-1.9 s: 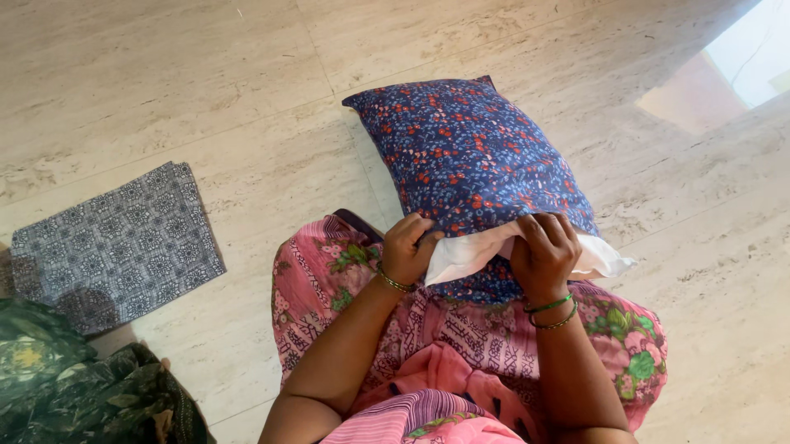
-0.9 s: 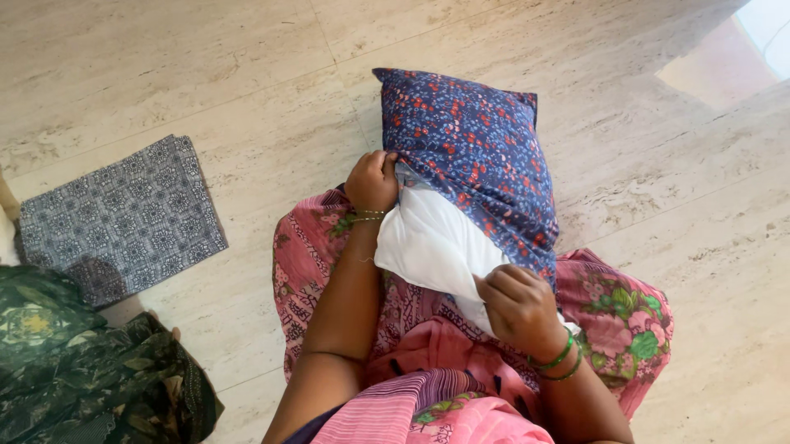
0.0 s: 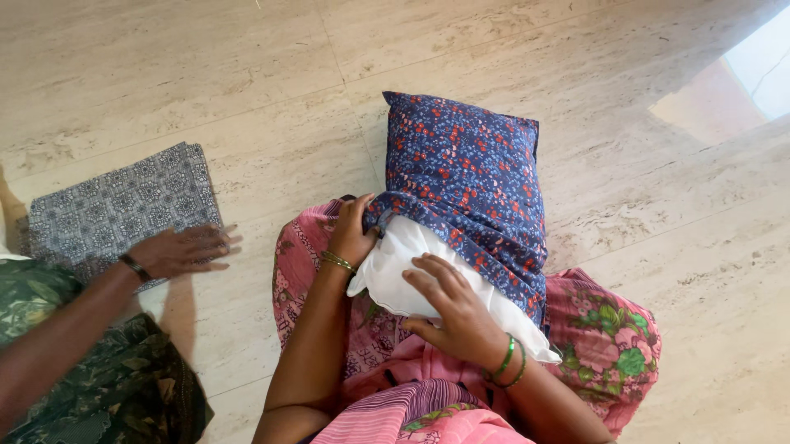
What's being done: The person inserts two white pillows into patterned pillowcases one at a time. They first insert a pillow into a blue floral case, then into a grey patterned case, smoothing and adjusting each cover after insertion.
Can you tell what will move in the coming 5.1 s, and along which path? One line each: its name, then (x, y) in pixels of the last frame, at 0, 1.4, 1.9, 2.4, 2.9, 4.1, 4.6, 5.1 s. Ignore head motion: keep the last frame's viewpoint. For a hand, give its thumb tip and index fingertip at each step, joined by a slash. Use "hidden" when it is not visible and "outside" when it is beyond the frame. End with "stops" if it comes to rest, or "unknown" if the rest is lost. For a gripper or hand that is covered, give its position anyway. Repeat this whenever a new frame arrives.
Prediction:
white pillow: (426, 259) (449, 268) (448, 269) (436, 262) (425, 267) (423, 263) (427, 261) (458, 283)
left hand: (377, 227)/(372, 193) (406, 215)/(395, 197) (393, 189)/(387, 174) (412, 203)/(394, 177) (502, 338)/(501, 292) (489, 281)/(500, 273) (482, 300)/(497, 287) (416, 229)/(411, 208)
right hand: (406, 327)/(405, 274) (456, 295)/(456, 272) (433, 317)/(421, 294) (417, 313)/(418, 279) (508, 292)/(508, 257) (546, 297)/(548, 283) (543, 262)/(546, 260) (539, 261)/(546, 248)

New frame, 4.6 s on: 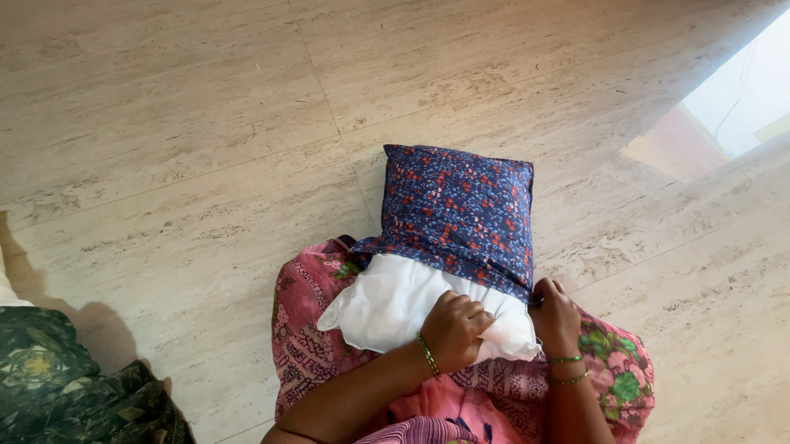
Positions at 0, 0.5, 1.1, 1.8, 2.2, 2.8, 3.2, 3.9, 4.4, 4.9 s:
white pillow: (422, 300) (453, 321) (473, 312) (486, 309) (470, 304) (460, 311) (446, 298) (444, 303) stops
left hand: (476, 336)/(490, 321) (409, 269)/(404, 250) (393, 272)/(389, 256) (404, 243)/(408, 225) (407, 218)/(397, 215) (426, 249)/(408, 234) (503, 317)/(500, 284) (503, 316)/(507, 311) (495, 308)/(499, 307) (515, 336)/(527, 315)
right hand: (534, 297)/(537, 294) (531, 296)/(535, 283) (380, 318)/(399, 304) (416, 320)/(439, 322) (393, 338)/(413, 330) (510, 293)/(519, 270) (525, 282)/(527, 274) (515, 298)/(519, 289) (529, 285)/(531, 275) (524, 292)/(528, 280)

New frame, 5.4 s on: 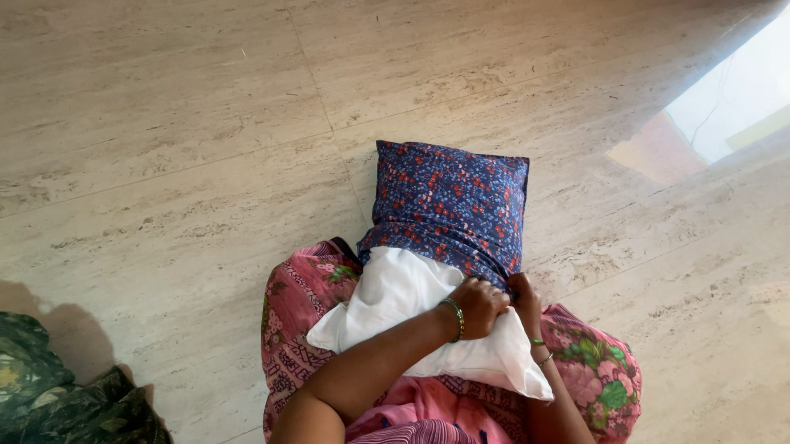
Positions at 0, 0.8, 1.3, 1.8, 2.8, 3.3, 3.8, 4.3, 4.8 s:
white pillow: (422, 298) (425, 289) (438, 297) (432, 305) (450, 317) (450, 297) (451, 289) (448, 287) (452, 298)
left hand: (502, 310)/(500, 308) (495, 318)/(493, 311) (359, 238)/(355, 231) (372, 253)/(370, 244) (389, 249)/(391, 235) (396, 225)/(399, 214) (391, 215)/(393, 204) (385, 210)/(387, 202) (382, 229)/(374, 216)
right hand: (500, 293)/(509, 279) (508, 245)/(512, 246) (510, 264)/(515, 254) (391, 291)/(394, 260) (399, 297)/(419, 303) (406, 295)/(424, 305) (405, 298)/(424, 308) (402, 306)/(419, 315) (407, 313)/(411, 295)

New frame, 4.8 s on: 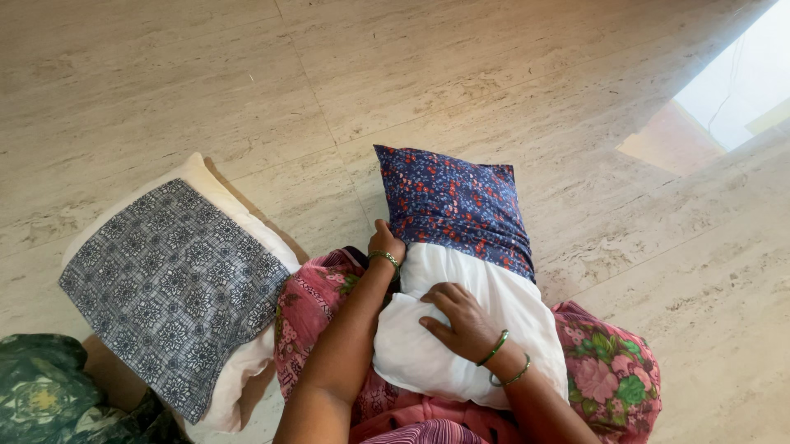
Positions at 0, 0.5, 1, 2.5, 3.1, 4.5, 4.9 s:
blue floral pillowcase: (456, 207) (453, 206) (441, 204) (444, 195) (446, 196) (460, 209) (456, 199)
white pillow: (467, 302) (458, 306) (437, 291) (431, 282) (449, 294) (461, 316) (464, 299)
left hand: (394, 237)/(385, 226) (405, 244)/(383, 227) (495, 295)/(519, 270) (485, 310)/(493, 306) (435, 255)/(438, 247) (416, 257)/(403, 241) (407, 231)/(400, 215)
right hand: (423, 319)/(425, 301) (537, 288)/(539, 286) (523, 289)/(517, 281) (512, 238)/(517, 240) (511, 252)/(515, 246) (409, 297)/(432, 300) (415, 315)/(440, 321)

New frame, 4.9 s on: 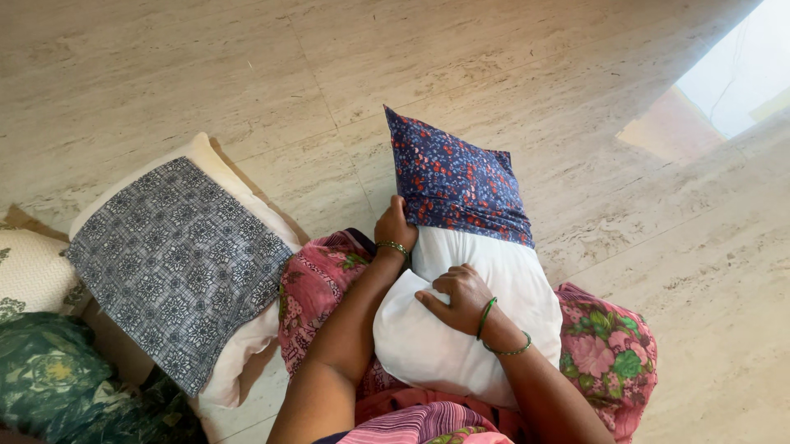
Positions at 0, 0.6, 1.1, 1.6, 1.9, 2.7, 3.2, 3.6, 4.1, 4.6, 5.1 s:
blue floral pillowcase: (457, 184) (453, 185) (454, 182) (447, 174) (447, 174) (465, 179) (473, 171) (469, 173) stops
white pillow: (467, 281) (462, 274) (457, 279) (461, 280) (448, 272) (445, 279) (454, 271) (457, 270) (462, 281) stops
left hand: (408, 217)/(401, 201) (405, 198)/(395, 189) (406, 217)/(390, 198) (430, 232)/(414, 218) (510, 261)/(529, 230) (504, 283)/(505, 281) (506, 299)/(512, 294) (521, 293)/(522, 289) (394, 224)/(381, 217) (402, 227)/(386, 221) (400, 231)/(397, 231)
right hand: (419, 297)/(443, 303) (412, 308)/(433, 310) (449, 270)/(453, 261) (537, 250)/(530, 252) (537, 253)/(521, 246) (516, 243)/(523, 239) (534, 215)/(537, 217) (529, 222)/(534, 219) (536, 236)/(536, 231) (515, 247)/(521, 231) (414, 252)/(407, 221)

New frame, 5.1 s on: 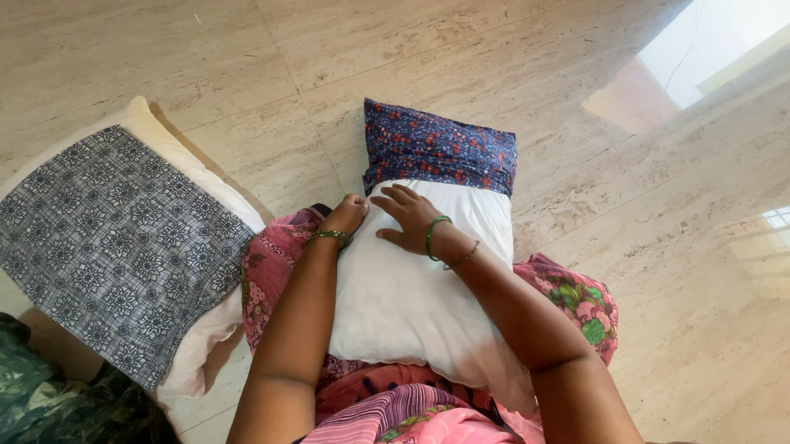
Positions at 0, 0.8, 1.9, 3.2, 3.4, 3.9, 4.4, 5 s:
blue floral pillowcase: (439, 150) (438, 164) (428, 140) (432, 135) (432, 135) (432, 135) (432, 135) (478, 143)
white pillow: (430, 259) (433, 272) (431, 247) (434, 246) (435, 247) (416, 233) (419, 244) (423, 252)
left hand: (367, 206)/(364, 205) (382, 197)/(373, 182) (371, 162)/(363, 152) (390, 198)/(375, 180) (444, 213)/(434, 177) (477, 223)/(487, 218) (475, 244)/(480, 243) (477, 281)/(475, 280)
right hand: (380, 233)/(372, 199) (404, 243)/(414, 253) (395, 257)/(406, 268) (521, 218)/(510, 217) (518, 218)/(504, 207) (503, 230)/(485, 210) (511, 225)/(495, 201) (507, 210)/(518, 197)

